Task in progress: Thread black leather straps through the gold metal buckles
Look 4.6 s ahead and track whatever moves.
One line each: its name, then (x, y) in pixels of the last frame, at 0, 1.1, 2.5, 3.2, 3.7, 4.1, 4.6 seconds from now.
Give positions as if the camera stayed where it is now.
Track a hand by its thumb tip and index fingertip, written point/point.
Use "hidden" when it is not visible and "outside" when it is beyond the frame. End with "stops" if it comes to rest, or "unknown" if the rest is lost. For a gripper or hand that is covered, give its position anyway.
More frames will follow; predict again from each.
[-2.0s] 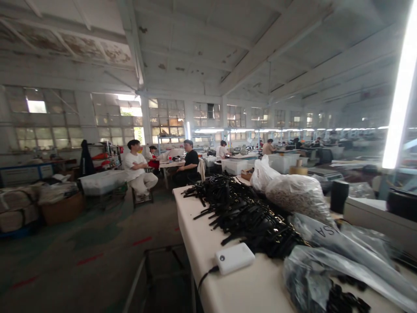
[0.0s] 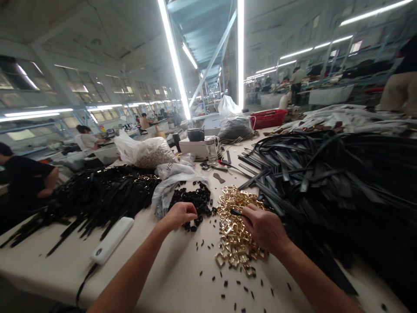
left hand: (196, 216)/(196, 216) (227, 209)/(225, 208) (224, 208)/(221, 208) (225, 208)/(224, 209) (229, 209)/(227, 207) (224, 207)/(220, 209) (229, 210)/(226, 210)

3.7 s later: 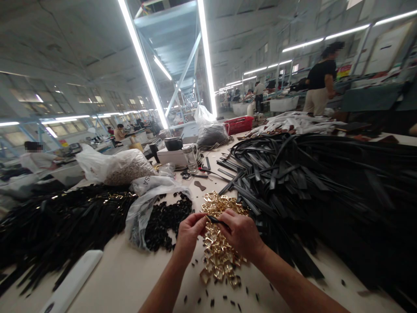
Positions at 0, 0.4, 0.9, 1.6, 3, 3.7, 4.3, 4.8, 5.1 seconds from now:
black leather strap: (217, 221) (215, 220) (212, 221) (213, 226) (215, 227) (214, 228) (215, 225) (218, 231) (216, 233)
left hand: (208, 218)/(207, 217) (203, 218)/(201, 220) (208, 219)/(207, 219) (210, 225)/(207, 221) (215, 231)/(210, 230) (214, 229)/(207, 229) (215, 227)/(212, 225) (216, 233)/(216, 223) (214, 235)/(211, 232)
right hand: (220, 222)/(222, 227) (220, 221)/(221, 227) (219, 223)/(222, 229) (215, 227)/(218, 231) (222, 230)/(221, 234) (219, 230)/(221, 236) (218, 228)/(221, 234) (216, 232)/(221, 238) (219, 233)/(226, 240)

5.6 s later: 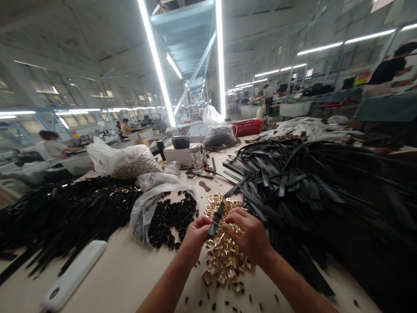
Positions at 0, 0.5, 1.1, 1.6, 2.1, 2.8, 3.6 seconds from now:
black leather strap: (216, 219) (217, 203) (216, 203) (211, 207) (209, 209) (211, 214) (205, 227)
small black keeper loop: hidden hidden hidden (179, 247) (209, 223) (216, 228) (213, 233)
left hand: (216, 227)/(213, 228) (226, 230)/(224, 231) (184, 218)/(185, 219) (178, 250)/(182, 249) (213, 224)/(208, 227) (217, 233)/(216, 228) (210, 225)/(214, 227)
right hand: (224, 224)/(224, 224) (222, 223)/(216, 220) (223, 220)/(226, 226) (218, 225)/(221, 232) (218, 227)/(220, 233) (217, 232)/(219, 239) (218, 238)/(216, 242)

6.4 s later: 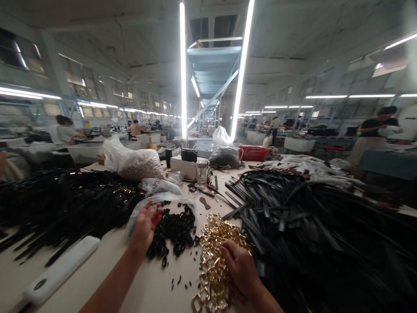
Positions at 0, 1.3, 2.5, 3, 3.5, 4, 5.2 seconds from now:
black leather strap: hidden hidden (210, 251) (215, 257) (216, 258) (219, 262) (212, 263)
left hand: (157, 209)/(155, 204) (198, 238)/(199, 232) (208, 249)/(207, 253) (207, 248)/(206, 258) (209, 252)/(208, 254) (211, 255)/(214, 258) (208, 251)/(205, 264)
right hand: (223, 248)/(222, 255) (262, 240)/(261, 239) (218, 255)/(216, 257) (212, 259)/(212, 253) (215, 259)/(217, 265) (216, 260)/(218, 267) (212, 264)/(213, 264)

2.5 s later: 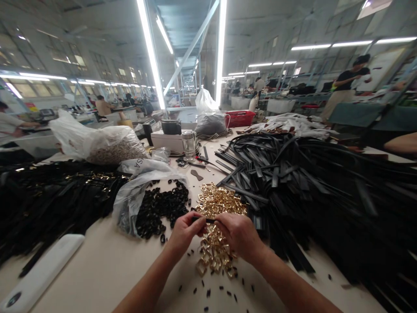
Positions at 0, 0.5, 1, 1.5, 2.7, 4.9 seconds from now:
black leather strap: (207, 220) (214, 224) (214, 225) (218, 228) (212, 231) (204, 218)
left hand: (206, 219)/(205, 222) (204, 218)/(204, 227) (206, 221)/(206, 223) (209, 225)/(213, 226) (206, 221)/(204, 233) unknown
right hand: (216, 222)/(215, 223) (211, 227)/(210, 221) (214, 226)/(216, 231) (215, 226)/(217, 232) (211, 232)/(212, 231) (206, 225)/(213, 224)

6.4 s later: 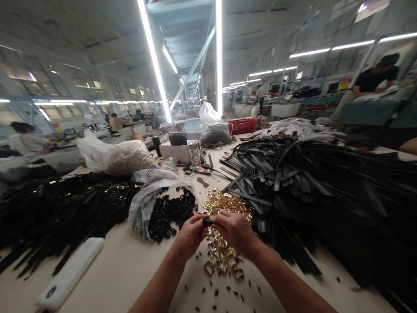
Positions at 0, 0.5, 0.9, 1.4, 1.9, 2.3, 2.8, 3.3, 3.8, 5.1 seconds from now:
black leather strap: (208, 223) (210, 221) (212, 218) (214, 224) (212, 211) (212, 214) (216, 212) (214, 213) (211, 216) (209, 220)
gold metal buckle: hidden hidden hidden hidden hidden (212, 258) (206, 226) (201, 215) stops
left hand: (207, 219)/(205, 217) (205, 216)/(206, 215) (208, 219)/(208, 215) (213, 223)/(209, 224) (208, 245)/(204, 244) (210, 267)/(215, 263) (209, 229)/(207, 231) (205, 221)/(199, 216) (205, 223)/(203, 221) (203, 221)/(201, 219)
right hand: (212, 223)/(214, 226) (213, 221)/(216, 224) (214, 220)/(213, 219) (210, 226)/(208, 219) (218, 216)/(217, 216) (217, 217)/(217, 218) (218, 216)/(216, 217) (218, 217)/(215, 217) (216, 219)/(214, 219) (214, 223)/(209, 225)

